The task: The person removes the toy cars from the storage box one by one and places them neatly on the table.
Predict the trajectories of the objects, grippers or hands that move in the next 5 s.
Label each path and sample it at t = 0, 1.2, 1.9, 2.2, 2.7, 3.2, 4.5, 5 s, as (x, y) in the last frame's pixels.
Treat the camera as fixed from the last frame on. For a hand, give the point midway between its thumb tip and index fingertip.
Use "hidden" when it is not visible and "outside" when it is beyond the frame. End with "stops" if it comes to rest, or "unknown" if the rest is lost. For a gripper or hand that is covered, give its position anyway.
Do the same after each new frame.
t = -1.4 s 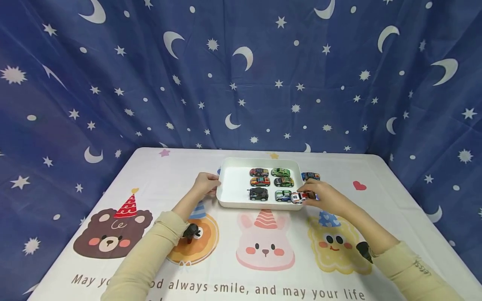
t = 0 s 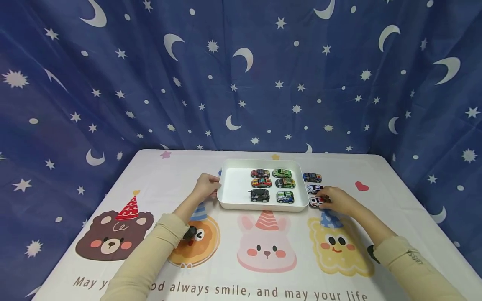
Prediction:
right hand: (316, 202) (315, 202) (310, 188) (304, 184) (292, 174) (283, 169) (261, 171) (262, 174)

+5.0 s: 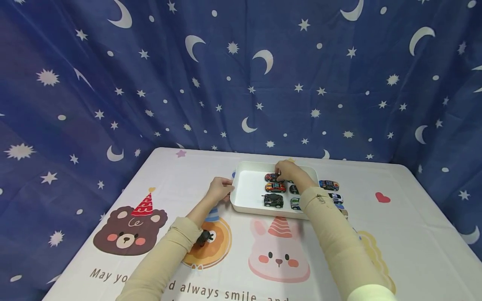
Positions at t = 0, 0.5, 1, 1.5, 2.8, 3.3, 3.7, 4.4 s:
red and dark blue toy car: (274, 177) (273, 175) (274, 171) (279, 171) (295, 180) (305, 182) (317, 182) (343, 183)
right hand: (276, 178) (275, 176) (276, 172) (280, 171) (297, 179) (307, 181) (318, 181) (340, 184)

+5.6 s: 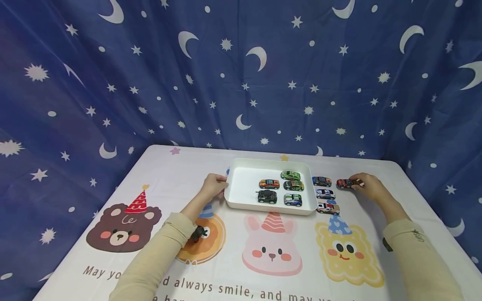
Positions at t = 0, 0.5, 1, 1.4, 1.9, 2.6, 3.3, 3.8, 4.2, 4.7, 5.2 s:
right hand: (350, 183) (347, 184) (346, 185) (346, 186) (342, 183) (328, 175) (294, 173) (278, 174) (272, 177) (271, 182) (270, 185)

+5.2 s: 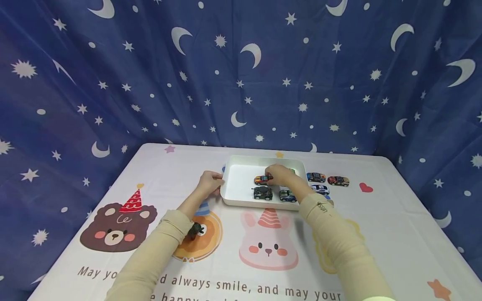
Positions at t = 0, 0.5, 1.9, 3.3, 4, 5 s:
orange toy car: (264, 180) (263, 177) (277, 181) (310, 186) (336, 190) (342, 191)
right hand: (266, 182) (265, 181) (279, 181) (311, 185) (337, 188) (344, 191)

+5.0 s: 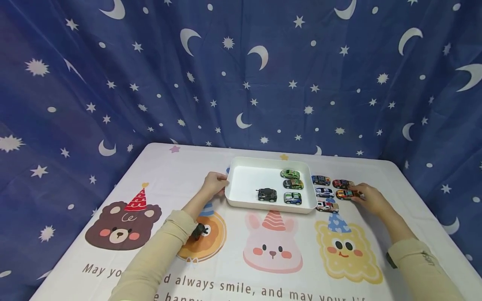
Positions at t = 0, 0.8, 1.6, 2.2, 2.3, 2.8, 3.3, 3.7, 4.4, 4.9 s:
right hand: (349, 194) (350, 195) (340, 187) (308, 185) (303, 185) (286, 186) (272, 190) (266, 192) (263, 195) (262, 195)

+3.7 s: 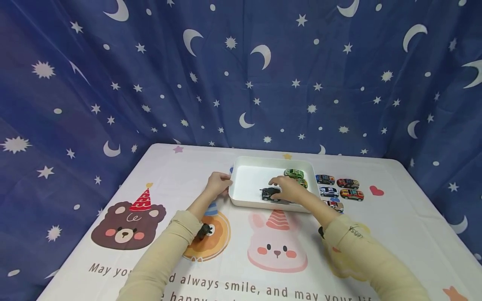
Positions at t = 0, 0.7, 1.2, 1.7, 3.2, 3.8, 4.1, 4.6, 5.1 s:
black toy tank: (271, 194) (268, 194) (268, 193) (270, 189) (301, 190) (327, 193) (341, 194) (353, 199) (354, 204)
right hand: (270, 192) (266, 195) (266, 194) (269, 190) (299, 190) (327, 195) (339, 196) (353, 200) (355, 206)

